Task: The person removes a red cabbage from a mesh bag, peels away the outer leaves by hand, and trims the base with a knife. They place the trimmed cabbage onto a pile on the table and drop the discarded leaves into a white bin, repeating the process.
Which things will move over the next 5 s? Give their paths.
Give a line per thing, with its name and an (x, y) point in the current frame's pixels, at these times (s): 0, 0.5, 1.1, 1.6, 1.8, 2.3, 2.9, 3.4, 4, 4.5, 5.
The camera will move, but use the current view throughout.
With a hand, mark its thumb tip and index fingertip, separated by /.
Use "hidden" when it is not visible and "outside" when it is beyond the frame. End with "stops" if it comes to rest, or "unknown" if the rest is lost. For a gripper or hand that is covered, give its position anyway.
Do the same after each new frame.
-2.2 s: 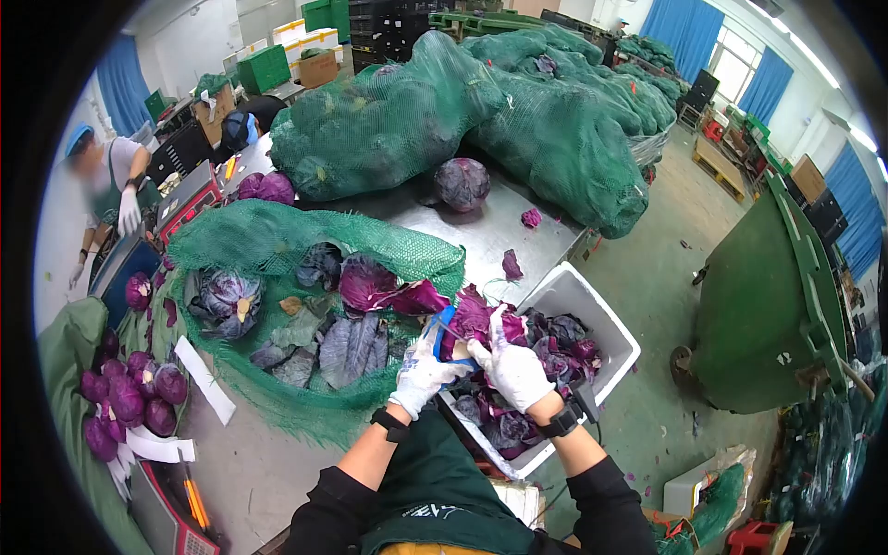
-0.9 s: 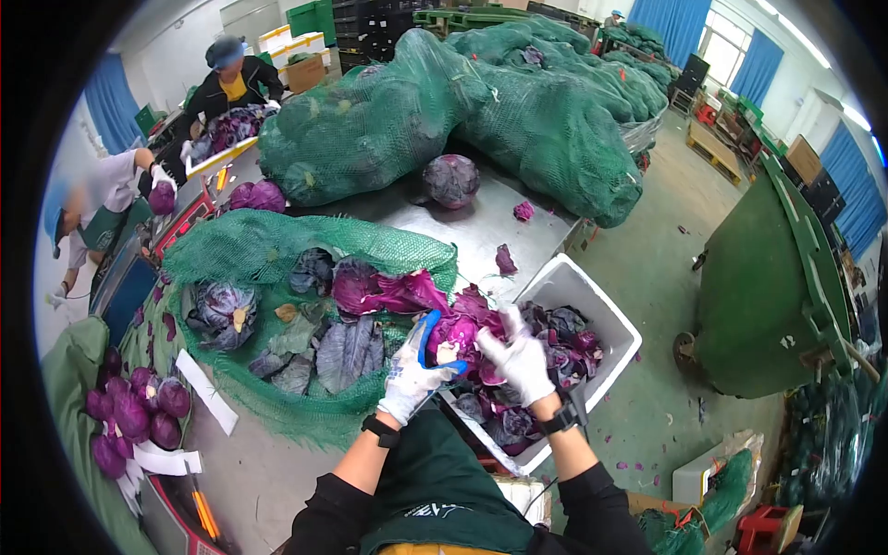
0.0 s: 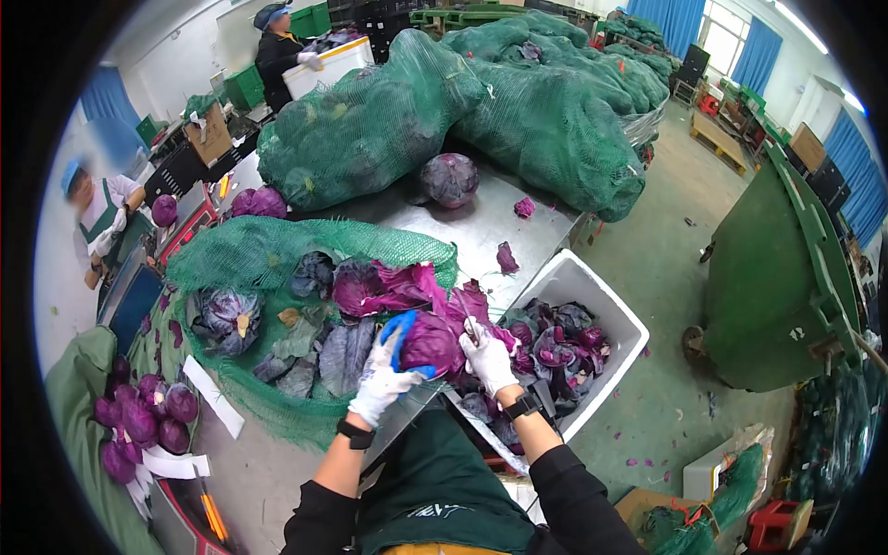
red cabbage: (429, 345) (415, 346) (439, 351) (330, 354) (218, 361) (159, 348) (125, 351) stops
red cabbage: (228, 319) (228, 319) (228, 319) (228, 319) (228, 319) (228, 319) (255, 336) (278, 361) (289, 357) (413, 335) (400, 345)
knife: (468, 316) (477, 314) (489, 310) (471, 321) (463, 325) (446, 335) (465, 303) (299, 310) (291, 320) (499, 285) (503, 336)
left hand: (433, 376)/(413, 317) (407, 363)/(392, 310) (434, 384)/(424, 318) (238, 372)/(282, 342) (149, 387)/(171, 356) (158, 325)/(160, 318) (269, 348)/(246, 318) (278, 393)/(253, 365) (279, 372)/(263, 331) (436, 352)/(425, 307) (410, 352)/(392, 311)
right hand: (461, 336)/(469, 321) (505, 333)/(507, 330) (485, 337)/(489, 338) (426, 349)/(447, 305) (431, 356)/(454, 313) (449, 352)/(457, 312) (460, 322)/(467, 315) (292, 336)/(307, 327) (301, 350)/(305, 346) (469, 299)/(471, 312) (499, 345)/(509, 322)

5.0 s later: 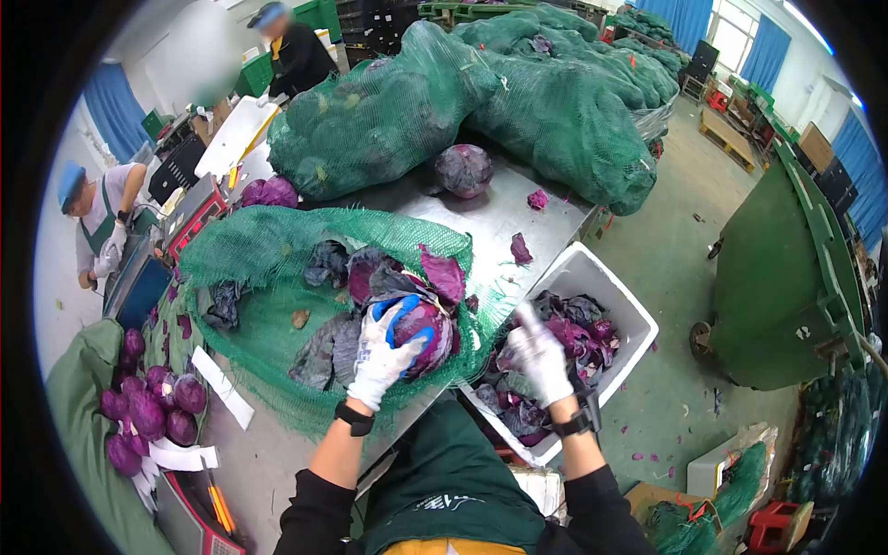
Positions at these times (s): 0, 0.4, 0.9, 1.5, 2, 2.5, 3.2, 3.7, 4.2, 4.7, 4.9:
red cabbage: (416, 334) (417, 330) (425, 333) (415, 341) (417, 338) (404, 343) (414, 334) (417, 343) (409, 357) (418, 343) (417, 341)
knife: (519, 326) (459, 335) (464, 336) (456, 325) (459, 313) (565, 298) (457, 359) (446, 330) (524, 279) (454, 360) (455, 359)
bunch of dark outer cabbage leaves: hidden hidden hidden hidden (418, 284) (556, 256) (590, 331) stops
left hand: (427, 341)/(409, 300) (424, 336)/(407, 292) (443, 339)/(431, 300) (425, 364)/(410, 324) (421, 354)/(389, 302) (394, 347)/(378, 316) (410, 313)/(402, 290) (422, 330)/(403, 302) (397, 350)/(382, 324) (404, 322)/(396, 301) (406, 320)/(397, 300)
right hand: (515, 335)/(525, 312) (456, 354)/(460, 354) (466, 353)/(470, 357) (462, 340)/(466, 336) (463, 339)/(465, 306) (552, 315)/(550, 320) (467, 377)/(458, 362) (461, 347)/(455, 323) (507, 289)/(513, 300) (478, 392)/(469, 369) (472, 388)/(466, 369)

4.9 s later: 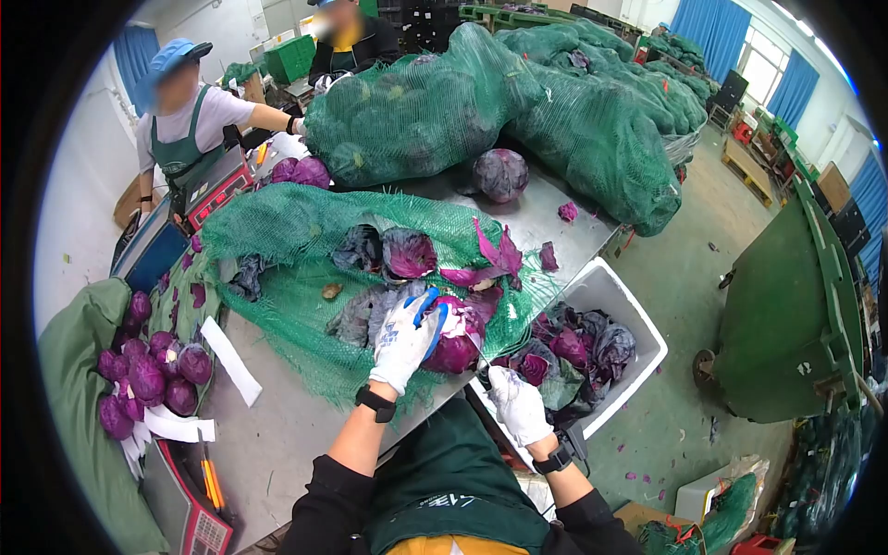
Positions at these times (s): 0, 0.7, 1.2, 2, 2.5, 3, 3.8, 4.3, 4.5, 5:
knife: (480, 357) (475, 334) (523, 289) (506, 291) (472, 339) (475, 321) (493, 294) (493, 324) (487, 341) (503, 382)
left hand: (439, 313)/(431, 291) (447, 312)/(442, 293) (446, 333)/(442, 310) (429, 346)/(421, 318) (455, 346)/(434, 313) (448, 346)/(426, 319) (429, 325)/(412, 298) (454, 322)/(446, 295) (447, 315)/(440, 290) (448, 316)/(439, 290)
right hand: (494, 386)/(489, 367) (479, 350)/(486, 331) (502, 305)/(505, 320) (490, 300)/(513, 298) (477, 367)/(474, 336) (481, 347)/(475, 320) (489, 328)/(494, 303) (498, 343)/(492, 336) (502, 369)/(500, 348) (512, 405)/(508, 382)

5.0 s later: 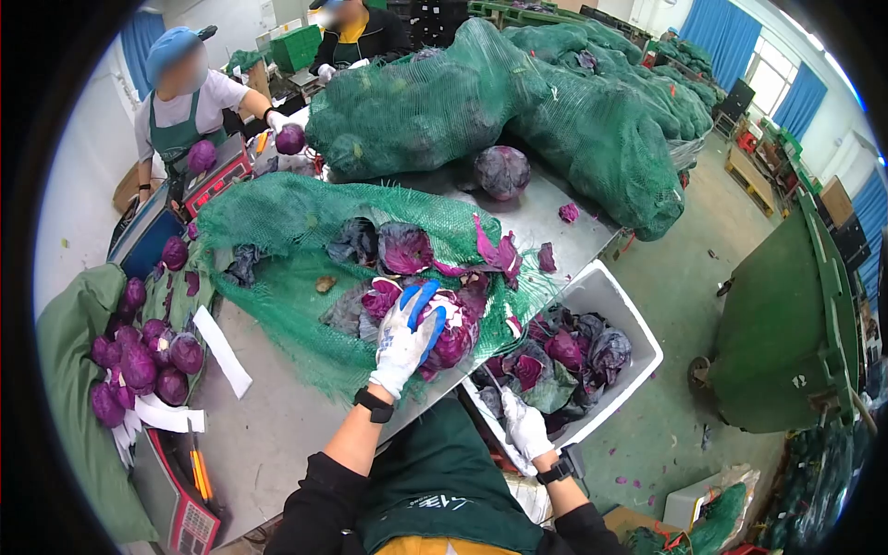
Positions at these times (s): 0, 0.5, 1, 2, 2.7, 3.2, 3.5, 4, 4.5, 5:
red cabbage: (440, 330) (437, 335) (440, 348) (452, 350) (463, 331) (455, 340) (435, 355) (445, 359) (429, 364) (426, 350)
knife: (495, 383) (479, 329) (527, 307) (501, 330) (529, 311) (528, 285) (550, 304) (464, 287) (482, 306) (567, 311)
left hand: (441, 315)/(433, 287) (449, 317)/(435, 289) (437, 359)/(421, 321) (457, 371)/(435, 324) (467, 344)/(457, 296) (471, 358)/(459, 312) (439, 371)/(426, 337) (446, 369)/(438, 321) (450, 399)/(447, 350) (380, 335)/(419, 324)
right hand: (504, 407)/(501, 383) (468, 350)/(482, 329) (503, 325)/(499, 330) (484, 347)/(481, 355) (505, 318)/(521, 311) (512, 311)/(517, 315) (519, 311)/(535, 309) (456, 305)/(470, 309) (479, 312)/(490, 322) (537, 327)/(564, 307)

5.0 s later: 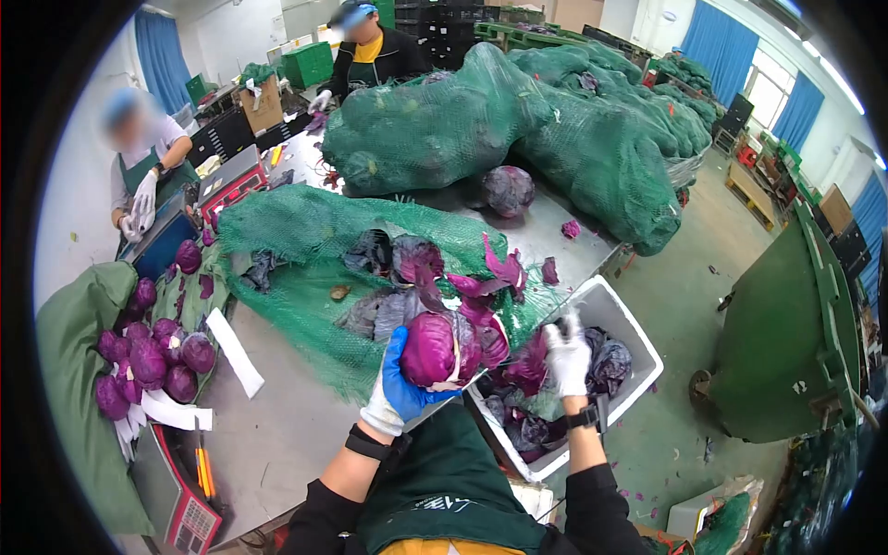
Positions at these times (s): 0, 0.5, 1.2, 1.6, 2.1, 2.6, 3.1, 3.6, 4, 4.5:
red cabbage: (438, 350) (462, 346) (452, 347) (458, 342) (457, 347) (459, 349) (445, 365) (405, 353) (227, 313) (183, 292)
knife: (569, 319) (500, 317) (481, 309) (492, 334) (490, 323) (488, 316) (534, 309) (486, 308) (452, 329) (447, 322)
left hand: (398, 334)/(433, 327) (466, 340)/(461, 312) (453, 332)/(452, 308) (457, 319)/(458, 300) (457, 335)/(464, 310) (482, 358)/(474, 316) (454, 380)/(447, 332) (341, 341)/(379, 323) (167, 331)/(195, 300) (184, 283)/(190, 279)
right hand: (541, 333)/(566, 315) (491, 341)/(494, 331) (482, 332)/(490, 322) (481, 348)/(492, 346) (479, 332)/(497, 326) (481, 354)/(491, 349) (530, 329)/(531, 334) (467, 338)/(471, 319) (445, 329)/(448, 330) (434, 333)/(449, 331)

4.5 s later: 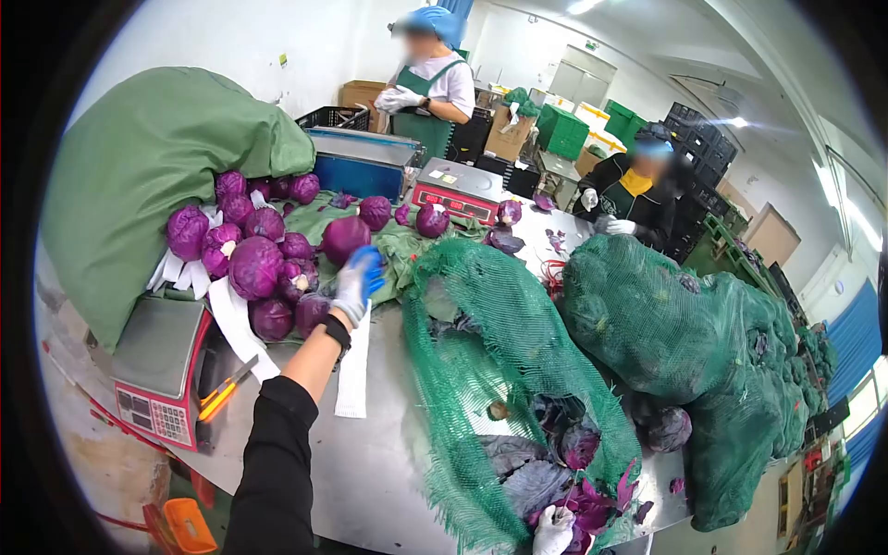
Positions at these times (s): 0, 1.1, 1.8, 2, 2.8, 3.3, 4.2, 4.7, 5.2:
red cabbage: (346, 240) (335, 200) stops
small grey-leaved red cabbage: hidden (538, 490) (577, 524) (594, 524) (583, 525) (587, 525) (566, 534) (546, 530) (579, 543)
knife: (562, 508) outside (626, 529) (633, 528) (572, 549) (572, 539) (556, 541) (570, 550) outside
open green mesh bag: (513, 395) (532, 429) (510, 426) stops
left hand: (370, 257)/(374, 254) (566, 438)/(601, 433) (585, 523)/(612, 502) (582, 549)/(607, 519) (581, 535)/(595, 501) (585, 540)/(600, 505) (567, 547)/(582, 513) (546, 519)/(556, 496) (579, 536)/(590, 515)
right hand: (547, 509)/(555, 513) outside (594, 533)/(605, 526) (605, 537)/(599, 538) outside (561, 546)/(555, 551) (549, 550)/(544, 549) outside outside

